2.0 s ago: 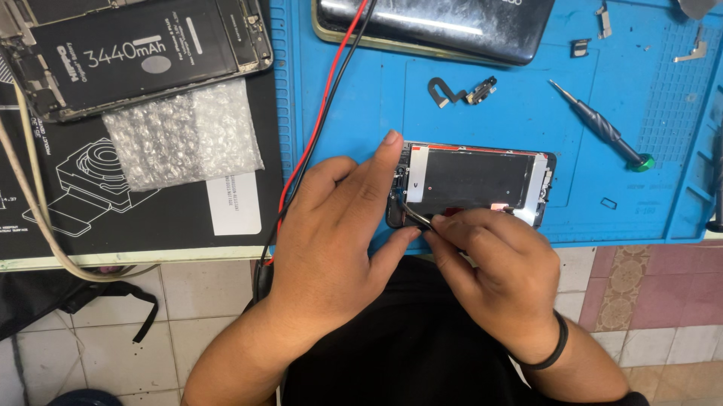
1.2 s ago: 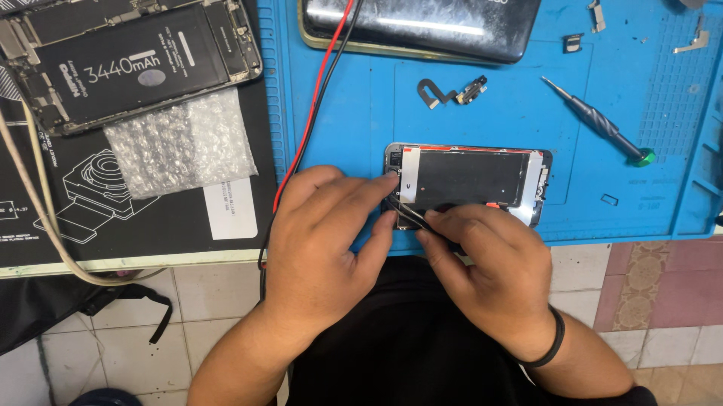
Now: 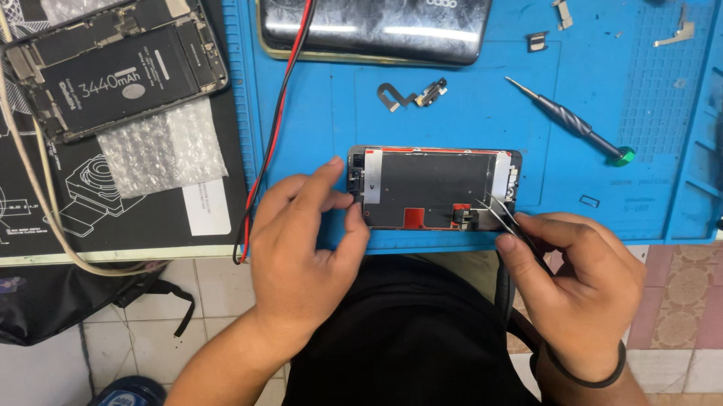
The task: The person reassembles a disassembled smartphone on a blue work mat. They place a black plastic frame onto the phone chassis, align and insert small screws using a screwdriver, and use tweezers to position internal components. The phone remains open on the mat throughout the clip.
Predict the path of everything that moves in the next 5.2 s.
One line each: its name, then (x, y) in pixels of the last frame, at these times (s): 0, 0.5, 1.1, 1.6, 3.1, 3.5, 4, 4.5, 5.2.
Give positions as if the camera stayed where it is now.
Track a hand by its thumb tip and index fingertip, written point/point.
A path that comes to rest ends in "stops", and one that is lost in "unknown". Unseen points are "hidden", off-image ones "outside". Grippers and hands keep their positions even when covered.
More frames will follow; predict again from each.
curved black tweezers: (520, 233) (641, 188) (662, 179) (688, 168) stops
black camera flex cable: (412, 97) (412, 97) (412, 97) (408, 99) (369, 197) (369, 195) (352, 190) (355, 193) (370, 200)
left hand: (356, 206)/(337, 159) (315, 184)/(297, 145) (280, 179)/(279, 162) (325, 203)/(317, 185) (387, 219)/(372, 208) (380, 213)/(366, 208) (344, 211)/(331, 210) (350, 211)/(335, 210) (390, 227)/(362, 216)
right hand: (500, 234)/(528, 219) (627, 200)/(658, 192) (652, 146)/(671, 133) (453, 95)/(422, 75) (415, 189)/(402, 175) (409, 214)/(394, 195) (421, 213)/(414, 186) (564, 108)/(576, 91) (401, 220)/(391, 199)

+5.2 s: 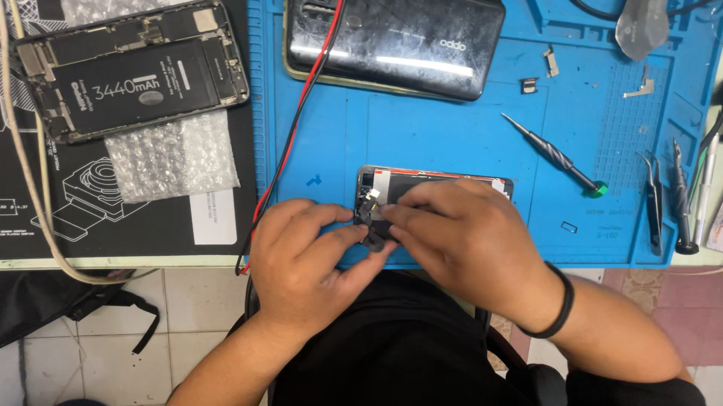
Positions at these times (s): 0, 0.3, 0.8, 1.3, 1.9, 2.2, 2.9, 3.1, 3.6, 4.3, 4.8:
screwdriver with green cap: (555, 156) (555, 156) (555, 156) (555, 156) (555, 156) (555, 156) (555, 156) (555, 156) (552, 158) (576, 224) (474, 246)
left hand: (385, 244)/(361, 232) (395, 254)/(370, 230) (370, 226)/(362, 210) (367, 223)/(363, 206) (366, 222)/(363, 202) (367, 220)/(363, 202) (368, 226)/(363, 206) (369, 225)/(366, 200) (349, 225)/(340, 191) (363, 224)/(360, 169) (362, 231)/(318, 165)
right hand: (397, 237)/(389, 217) (396, 233)/(381, 211) (395, 250)/(383, 215) (394, 263)/(385, 214) (392, 249)/(380, 205) (394, 254)/(384, 211) (381, 273)/(381, 218) (387, 272)/(382, 216) (565, 178)/(575, 141) (574, 283)/(592, 233) (430, 258)/(452, 234)

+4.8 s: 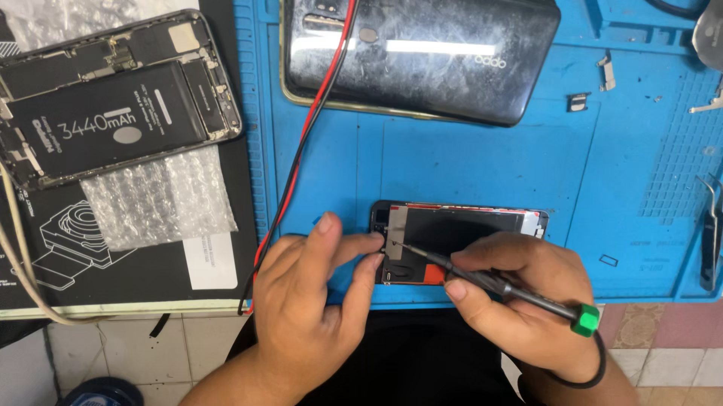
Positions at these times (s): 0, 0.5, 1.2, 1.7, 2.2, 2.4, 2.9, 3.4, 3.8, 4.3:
screwdriver with green cap: (500, 286) (483, 291) (480, 297) stops
left hand: (374, 256)/(326, 202) (376, 263)/(309, 200) (377, 258)/(310, 195) (369, 256)/(307, 193) (373, 251)/(328, 200) (371, 258)/(343, 206) (373, 256)/(352, 201) (371, 256)/(341, 199) (367, 252)/(329, 194) (362, 261)/(335, 199)
right hand: (448, 284)/(472, 257) (434, 287)/(458, 262) (428, 288)/(452, 265) (432, 292)/(455, 268) (431, 290)/(456, 272) (430, 292)/(456, 272) (430, 291)/(452, 271) (426, 290)/(449, 267) (423, 286)/(449, 267) (421, 285)/(447, 265)

